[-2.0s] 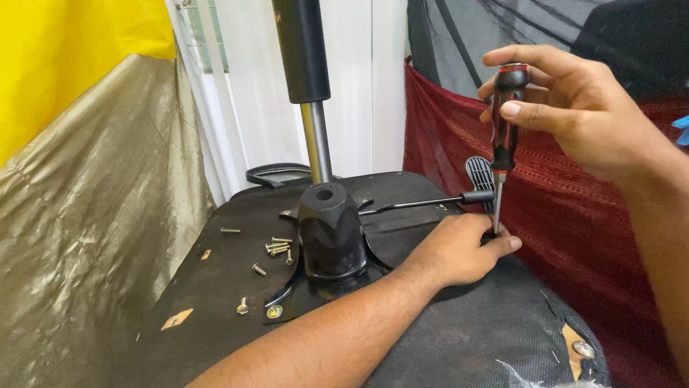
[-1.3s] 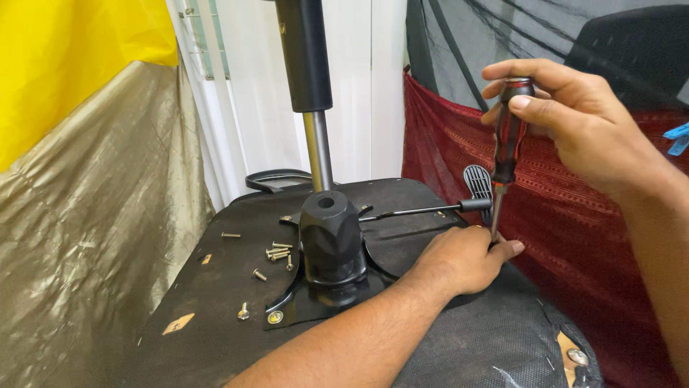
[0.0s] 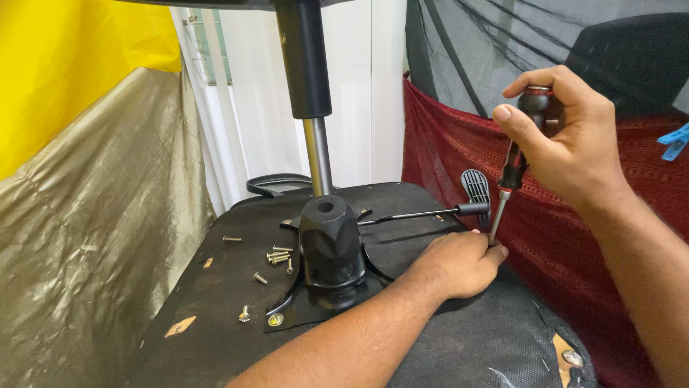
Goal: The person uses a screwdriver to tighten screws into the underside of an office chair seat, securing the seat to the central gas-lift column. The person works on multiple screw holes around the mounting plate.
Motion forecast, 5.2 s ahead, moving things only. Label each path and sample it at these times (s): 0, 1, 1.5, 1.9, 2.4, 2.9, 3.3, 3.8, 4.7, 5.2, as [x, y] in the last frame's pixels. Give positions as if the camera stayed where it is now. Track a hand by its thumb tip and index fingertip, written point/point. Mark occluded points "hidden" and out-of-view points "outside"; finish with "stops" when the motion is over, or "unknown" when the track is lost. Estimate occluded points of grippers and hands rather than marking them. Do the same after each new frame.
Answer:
black and red screwdriver: [516, 165] [518, 164] [527, 165] [526, 165] [528, 169] [530, 168] [523, 168] [516, 170] [517, 168] [524, 169]
left hand: [503, 250]/[486, 259] [506, 249]/[493, 257] [501, 247]/[491, 253] [507, 250]/[498, 250] [499, 252]/[491, 253] [497, 253]/[492, 254] [493, 254]/[495, 253] [502, 253]/[495, 255] [502, 248]/[490, 257] [496, 251]/[493, 252]
right hand: [502, 114]/[507, 93] [541, 119]/[529, 80] [518, 124]/[538, 82] [550, 136]/[543, 78] [540, 124]/[545, 84] [539, 131]/[547, 84] [542, 132]/[539, 80] [513, 141]/[524, 91] [543, 121]/[528, 82] [529, 131]/[538, 87]

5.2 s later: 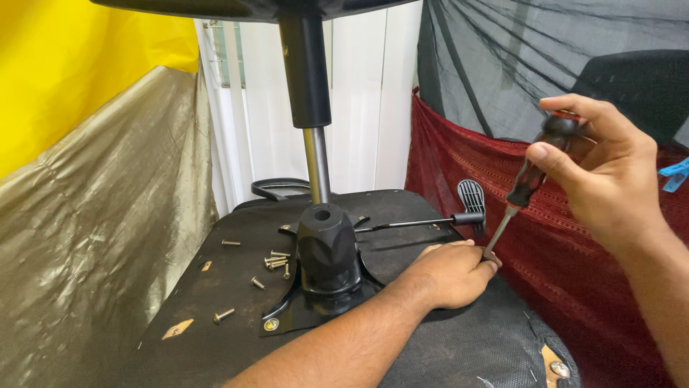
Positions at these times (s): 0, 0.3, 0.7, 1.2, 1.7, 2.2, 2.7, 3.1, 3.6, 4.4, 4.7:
black and red screwdriver: [524, 185] [517, 184] [520, 185] [509, 185] [508, 187] [503, 190] [508, 190] [518, 188] [522, 186] [512, 186] [516, 186]
left hand: [495, 264]/[493, 265] [499, 268]/[493, 269] [496, 264]/[489, 265] [488, 267]/[493, 264] [498, 266]/[494, 268] [497, 261]/[486, 276] [497, 263]/[485, 277] [498, 266]/[489, 270] stops
right hand: [531, 149]/[541, 106] [536, 150]/[531, 101] [530, 165]/[536, 105] [525, 162]/[520, 99] [511, 160]/[516, 106] [494, 168]/[506, 113] [522, 151]/[520, 111] [512, 150]/[547, 114] [527, 139]/[535, 107] [518, 151]/[518, 105] [518, 161]/[524, 106]

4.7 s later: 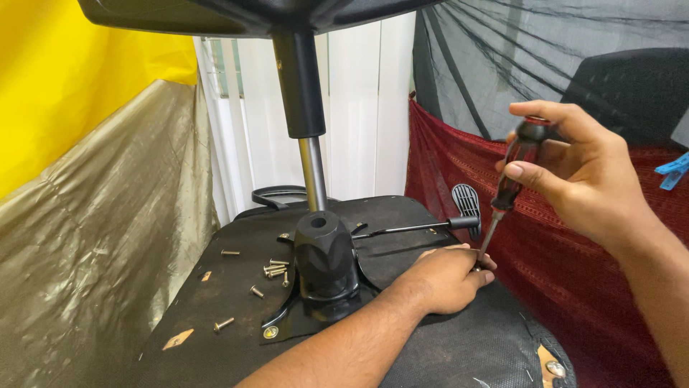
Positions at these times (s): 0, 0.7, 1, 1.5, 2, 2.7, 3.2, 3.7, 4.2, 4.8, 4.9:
right hand: [508, 167]/[512, 114] [506, 165]/[516, 117] [525, 155]/[514, 108] [501, 163]/[510, 118] [518, 160]/[512, 108] [521, 158]/[518, 114] [525, 156]/[513, 113] [520, 150]/[518, 119] [516, 163]/[514, 117] [521, 160]/[514, 114] [511, 163]/[512, 116]

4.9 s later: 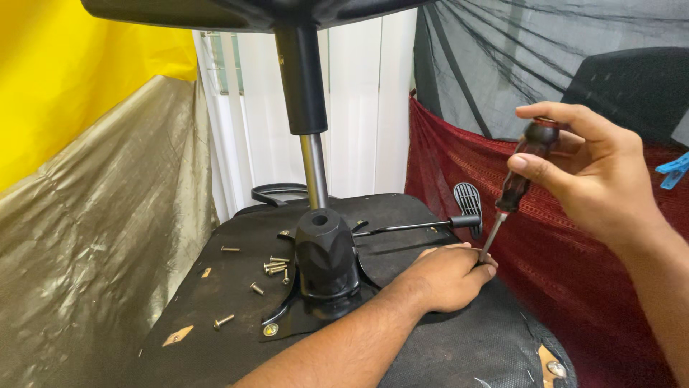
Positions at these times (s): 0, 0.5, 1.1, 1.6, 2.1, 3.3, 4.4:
right hand: [515, 162]/[517, 114] [529, 154]/[517, 105] [521, 148]/[516, 108] [517, 157]/[525, 118] [523, 153]/[524, 116] [543, 142]/[527, 109] [518, 151]/[524, 123]

